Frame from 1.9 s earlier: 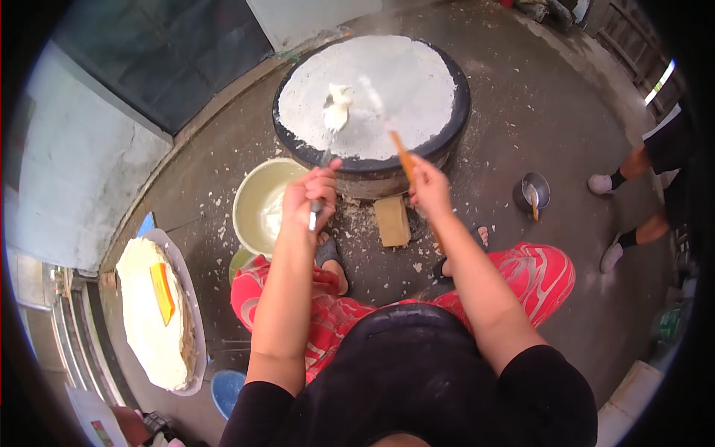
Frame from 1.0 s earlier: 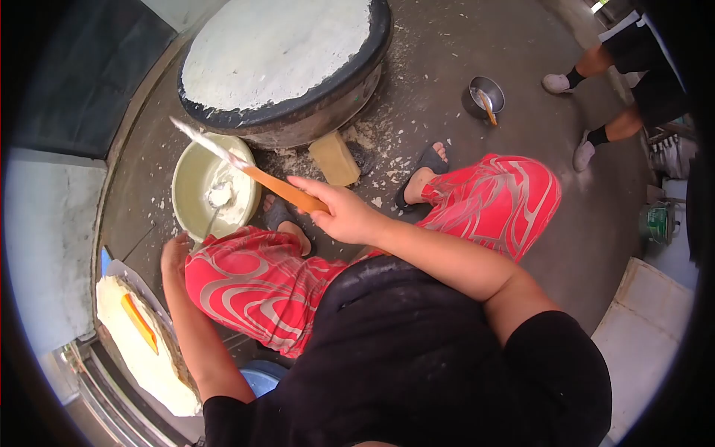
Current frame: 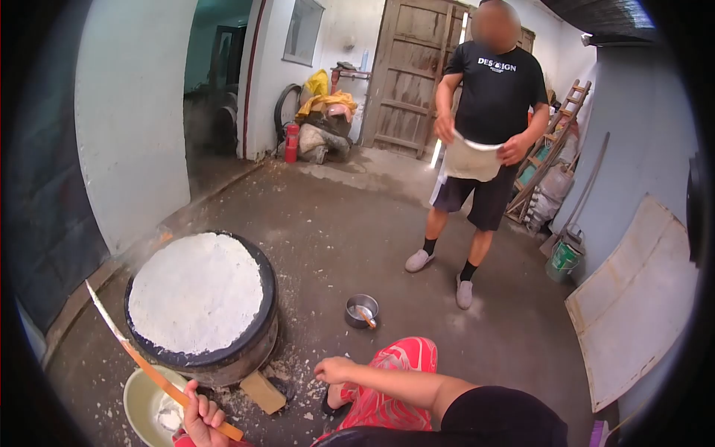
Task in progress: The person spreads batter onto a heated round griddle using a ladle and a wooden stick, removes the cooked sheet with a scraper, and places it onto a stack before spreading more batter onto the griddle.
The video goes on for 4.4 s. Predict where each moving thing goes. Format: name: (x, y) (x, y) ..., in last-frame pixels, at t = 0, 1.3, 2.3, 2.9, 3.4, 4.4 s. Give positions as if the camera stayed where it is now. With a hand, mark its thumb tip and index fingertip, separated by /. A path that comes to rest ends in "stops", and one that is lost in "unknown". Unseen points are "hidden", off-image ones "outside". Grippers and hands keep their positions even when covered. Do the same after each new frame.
long wooden spreading stick: (151, 371) (165, 396) (164, 391) (165, 389) (221, 392) (275, 317)
left hand: (190, 391)/(195, 382) (182, 400)/(188, 387) (186, 398)/(191, 388) (191, 400)/(196, 389) (243, 394)/(246, 387) (253, 402)/(254, 398)
right hand: (318, 378)/(316, 372) (350, 396)/(339, 382) (325, 361)/(325, 363) (341, 388)/(345, 368) (265, 409)/(258, 411) (296, 333)/(291, 326)

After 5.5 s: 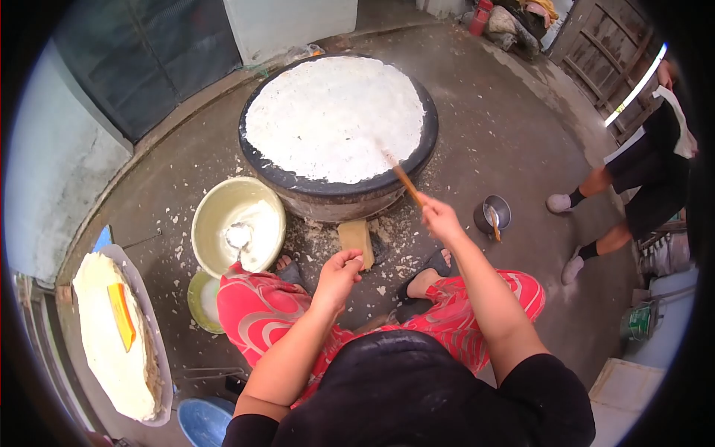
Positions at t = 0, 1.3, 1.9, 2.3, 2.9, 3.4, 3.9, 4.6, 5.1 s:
long wooden spreading stick: (404, 180) (405, 186) (427, 182) (411, 177) (343, 186) (318, 188) (299, 209) (260, 220) (260, 220)
orange scraper with metal blade: (122, 315) (122, 315) (122, 315) (122, 315) (122, 315) (122, 315) (122, 315) (120, 311) (103, 309)
left hand: (360, 258)/(361, 252) (358, 268)/(359, 262) (360, 270)/(361, 264) (359, 269)/(360, 263) (360, 270)/(362, 265) (366, 276)/(366, 267) (348, 279)/(348, 261) (129, 332)/(114, 335) (100, 331)/(98, 330)
right hand: (424, 208)/(418, 195) (416, 233)/(416, 217) (437, 221)/(435, 208) (422, 221)/(421, 205) (375, 222)/(366, 207) (356, 227)/(348, 209) (343, 240)/(332, 228) (327, 281)/(326, 273) (323, 264)/(319, 260)

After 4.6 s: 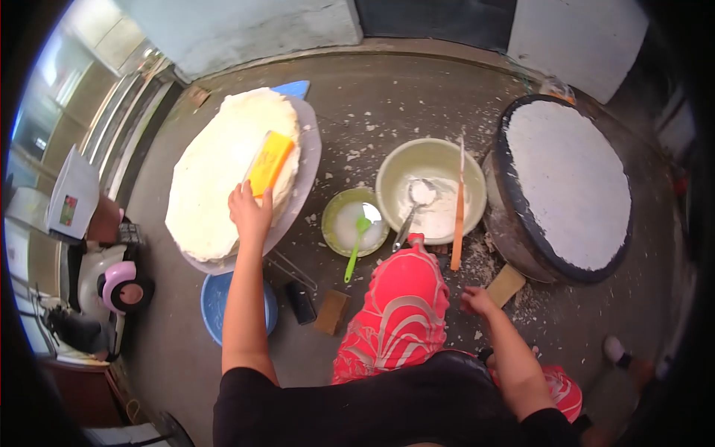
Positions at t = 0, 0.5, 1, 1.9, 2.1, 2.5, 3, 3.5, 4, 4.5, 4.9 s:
orange scraper with metal blade: (268, 163) (250, 146) (499, 250) (639, 210) (636, 182) (599, 117) (498, 125) (565, 256) (606, 273) (563, 268) (557, 266)
thin round cooked pancake sheet: (567, 182) (567, 182) (567, 182) (567, 182) (567, 182) (567, 182) (567, 182) (567, 182) (567, 182) (579, 175) (603, 170)
left hand: (266, 191)/(246, 179) (230, 163)/(227, 160) (485, 262)/(513, 239) (501, 230)/(496, 211) (507, 212)/(502, 197) (500, 198)/(494, 185) (492, 215)/(490, 197) (457, 255)/(463, 235) (499, 256)/(510, 229) (561, 216)/(571, 201) (616, 172)/(618, 171)
right hand: (462, 296)/(463, 288) (483, 289)/(480, 281) (516, 260)/(528, 231) (646, 211)/(656, 208) (644, 185)/(652, 179) (610, 122)/(611, 108) (518, 113)/(503, 105) (585, 264)/(587, 254) (610, 279)/(616, 281) (572, 279)/(580, 274) (567, 281)/(577, 272)

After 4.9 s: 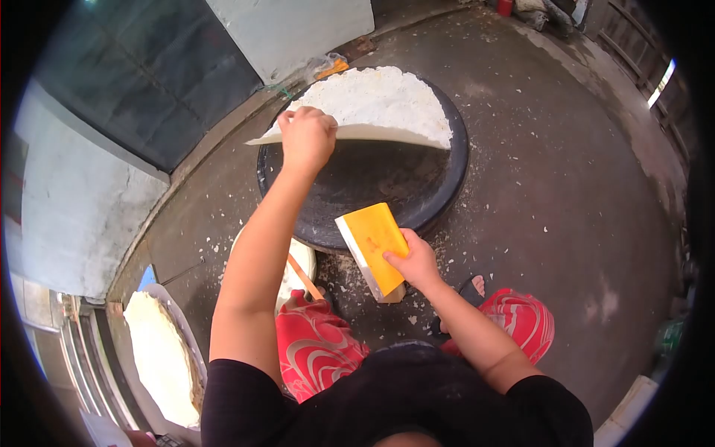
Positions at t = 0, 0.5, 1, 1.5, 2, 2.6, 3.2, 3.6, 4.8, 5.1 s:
orange scraper with metal blade: (374, 247) (361, 272) (360, 282) (356, 284) (356, 288) (377, 251) (246, 173) (143, 231) (276, 274) (285, 231)
thin round cooked pancake sheet: (363, 112) (356, 148) (356, 152) (358, 149) (341, 132) (329, 192) (195, 236) (90, 246) (166, 357) (166, 357)
left hand: (329, 131)/(330, 128) (333, 228)/(341, 208) (281, 182)/(276, 191) (285, 178)/(287, 180) (272, 150)/(277, 152) (241, 202)/(239, 206) (104, 254)/(105, 247) (62, 325)/(60, 320) (192, 422)/(181, 415) (214, 392)/(203, 381)
right hand: (389, 253)/(397, 233) (375, 276)/(377, 253) (371, 283)/(370, 260) (368, 285)/(366, 263) (368, 288)/(364, 266) (405, 235)/(390, 226) (193, 137)/(188, 115) (57, 273)/(56, 268) (275, 250)/(285, 257) (329, 228)/(316, 210)

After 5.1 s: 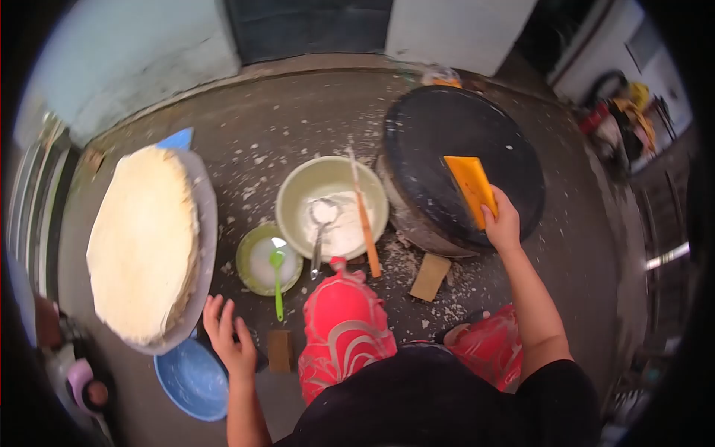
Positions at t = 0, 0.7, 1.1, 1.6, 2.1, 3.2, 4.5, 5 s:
long wooden spreading stick: (363, 215) (363, 215) (363, 215) (363, 215) (363, 215) (362, 213) (300, 259) (313, 244)
orange scraper with metal blade: (470, 190) (502, 132) (371, 172) (555, 137) (304, 215) (168, 238) stops
green plastic brush: (278, 282) (278, 282) (278, 282) (278, 282) (278, 282) (278, 282) (262, 274) (268, 275)
left hand: (237, 323)/(231, 304) (364, 287)/(346, 260) (382, 264)/(368, 242) (386, 253)/(370, 237) (368, 287)/(350, 260) (163, 284)/(154, 278) (268, 295)/(269, 299) (276, 297)/(275, 300)
right hand: (483, 208)/(485, 190) (512, 150)/(512, 141) (417, 153)/(406, 143) (560, 151)/(561, 152) (358, 187)/(345, 179) (368, 268)/(378, 251) (334, 256)/(327, 248) (351, 246)/(334, 241)

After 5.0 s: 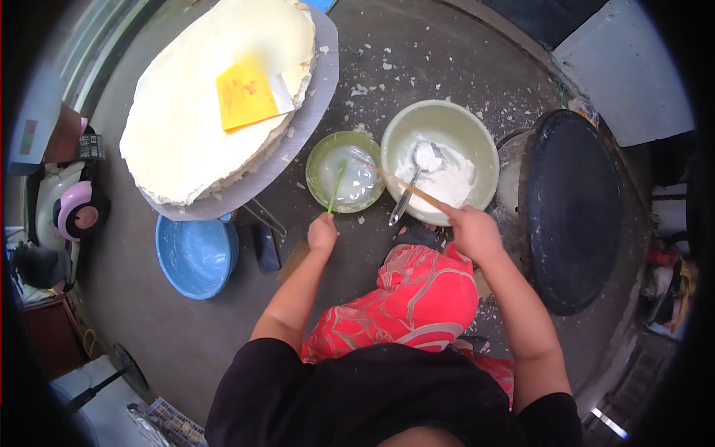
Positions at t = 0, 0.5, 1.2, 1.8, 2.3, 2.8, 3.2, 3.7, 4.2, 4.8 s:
metal ladle: (413, 180) (413, 180) (413, 180) (413, 180) (413, 180) (419, 177) (418, 170) (409, 191) (426, 191) (401, 178)
long wooden spreading stick: (416, 192) (434, 199) (446, 212) (464, 223) (472, 225) (469, 230) (478, 270) (485, 268) stops
left hand: (333, 216)/(330, 217) (288, 240)/(276, 237) (274, 242)/(252, 243) (313, 238)/(307, 228) (397, 205)/(400, 212) (408, 189)/(414, 196) (419, 184)/(420, 187) (400, 206)/(393, 204) (421, 207)/(414, 207) (394, 199)/(388, 197)
right hand: (459, 226)/(444, 207) (485, 278)/(483, 264) (485, 304)/(485, 288) (493, 325)/(494, 314) (495, 326)/(498, 312) stops

